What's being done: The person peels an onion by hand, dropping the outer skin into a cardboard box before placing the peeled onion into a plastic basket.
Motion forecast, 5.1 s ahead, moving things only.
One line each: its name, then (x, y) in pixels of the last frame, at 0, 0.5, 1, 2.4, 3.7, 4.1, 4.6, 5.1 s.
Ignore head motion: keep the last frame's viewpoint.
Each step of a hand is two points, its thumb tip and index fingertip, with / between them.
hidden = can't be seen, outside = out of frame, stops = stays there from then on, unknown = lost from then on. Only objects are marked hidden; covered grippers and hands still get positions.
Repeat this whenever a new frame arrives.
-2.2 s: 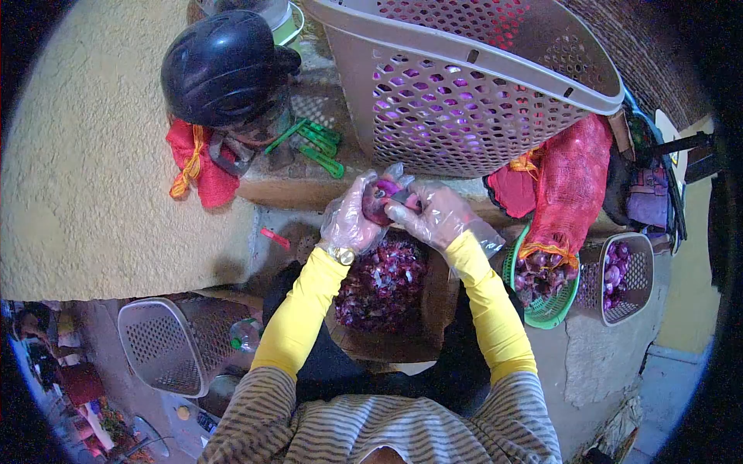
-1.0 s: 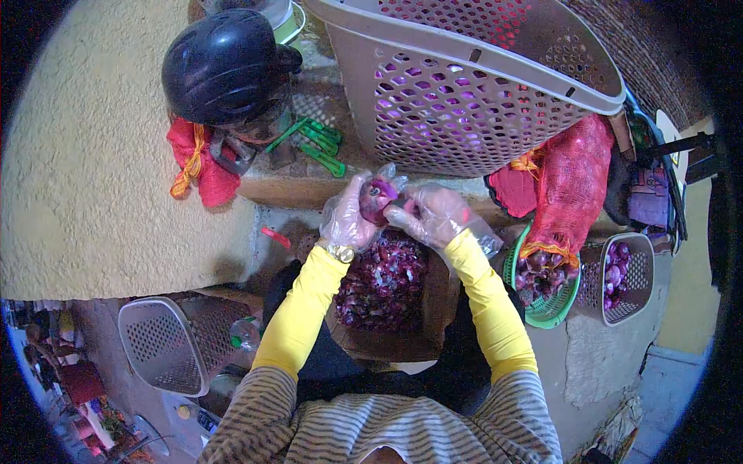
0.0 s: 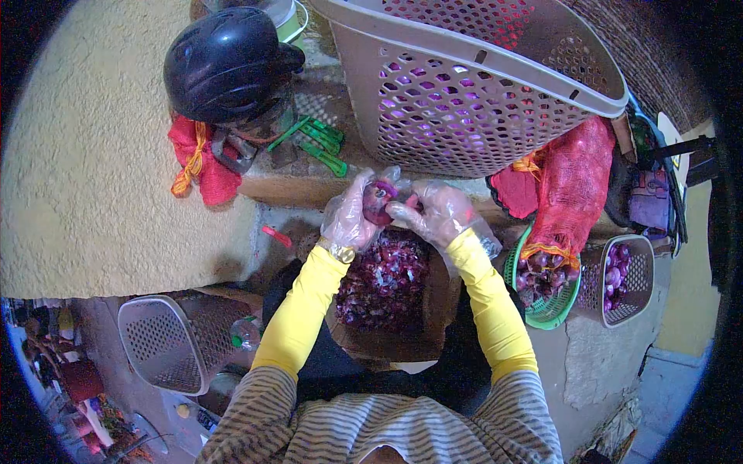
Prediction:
red onion: (378, 202) (384, 212) (386, 213) (384, 310) (384, 304) stops
small knife with red handle: (411, 202) (413, 204) (416, 204) (422, 302) (419, 300) stops
left hand: (366, 177)/(384, 172) (394, 219)/(374, 168) (382, 203)/(375, 178) (367, 284)/(400, 274) (365, 277)/(396, 277) stops
right hand: (388, 212)/(411, 206) (391, 219)/(412, 203) (396, 217)/(420, 207) (401, 316)/(421, 299) (398, 315)/(424, 302) (398, 315)/(424, 299) (396, 312)/(419, 300) (397, 308)/(417, 298)

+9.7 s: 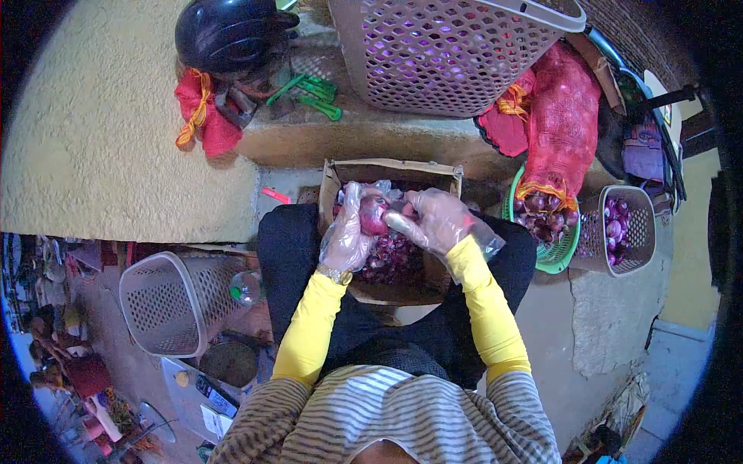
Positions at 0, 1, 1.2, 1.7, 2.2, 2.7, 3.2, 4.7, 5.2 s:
small knife with red handle: (407, 209) (401, 209) (403, 211) (402, 208) (401, 208) (401, 209) (399, 218) (399, 222) (393, 246)
right hand: (387, 222)/(411, 215) (379, 222)/(401, 214) (382, 216)/(395, 217) (385, 220)/(399, 212) (382, 218)/(400, 213) (382, 214)/(397, 215) (376, 229)/(397, 224) (378, 231)/(400, 225) (377, 261)/(401, 251)

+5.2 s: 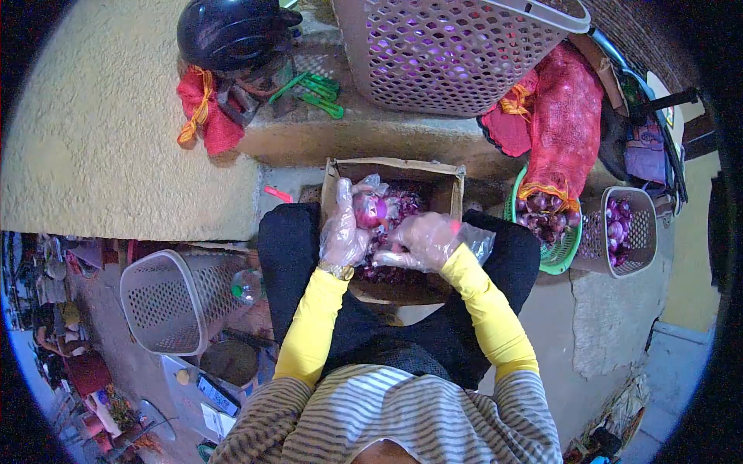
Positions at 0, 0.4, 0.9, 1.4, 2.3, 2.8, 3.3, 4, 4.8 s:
red onion: (369, 210) (369, 193) (370, 203) (369, 200) (373, 200) (371, 201) (371, 198) (375, 203) (374, 204)
small knife with red handle: (396, 246) (413, 200) (400, 230) (410, 216) (400, 200) (399, 205) (399, 201) (403, 206) (403, 210)
left hand: (338, 184)/(370, 186) (338, 167)/(373, 170) (340, 172)/(377, 176) (337, 173)/(377, 173) (341, 173)/(374, 172) (338, 172)/(374, 172) (334, 171)/(370, 170) (342, 171)/(380, 174) (346, 171)/(377, 175)
right hand: (380, 261)/(404, 250) (387, 224)/(417, 203) (383, 241)/(405, 232) (393, 232)/(413, 219) (375, 218)/(398, 205) (378, 212)/(397, 214) (376, 219)/(400, 207) (383, 213)/(402, 213) (384, 213)/(393, 212)

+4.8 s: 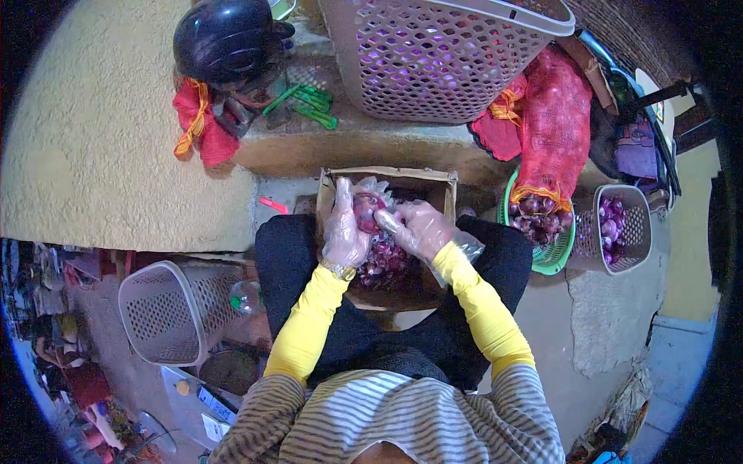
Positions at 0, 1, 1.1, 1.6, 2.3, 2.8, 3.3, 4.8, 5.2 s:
small knife with red handle: (397, 217) (395, 241) (394, 248) (406, 239) (403, 208) stops
left hand: (340, 180)/(370, 184) (328, 184)/(357, 181) (328, 184)/(356, 181) (337, 182)/(363, 179) (360, 187)/(383, 191) (360, 187)/(379, 192) (365, 188)/(385, 196) (355, 181)/(380, 191) (360, 181)/(387, 190)
right hand: (378, 220)/(387, 219) (375, 254)/(399, 242) (376, 265)/(400, 251) (390, 256)/(413, 239) (384, 219)/(402, 207) (384, 221)/(403, 208) (386, 216)/(401, 216) stops

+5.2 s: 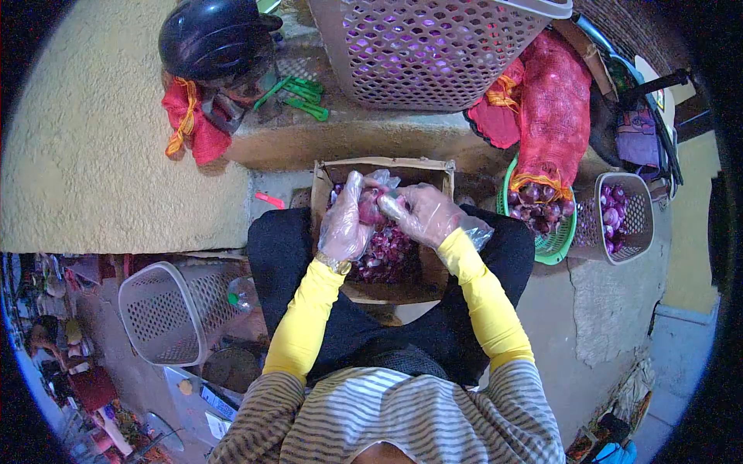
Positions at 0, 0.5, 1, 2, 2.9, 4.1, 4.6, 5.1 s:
red onion: (371, 206) (369, 211) (354, 200) (353, 192) (366, 200) (362, 198) (368, 203) (371, 205)
small knife with red handle: (402, 202) (396, 219) (393, 249) (393, 217) (395, 199) (392, 217) (396, 197) (397, 202)
left hand: (352, 173)/(380, 182) (350, 177)/(373, 192) (327, 175)/(348, 174) (331, 173)/(350, 170) (357, 189)/(364, 181) (335, 173)/(366, 179) (344, 174)/(374, 186) (345, 175)/(376, 182)
right hand: (381, 205)/(396, 209) (376, 231)/(401, 227) (377, 267)/(401, 253) (375, 231)/(382, 223) (368, 221)/(396, 199) (372, 226)/(394, 218) (372, 216)/(401, 204) (377, 211)/(396, 208)

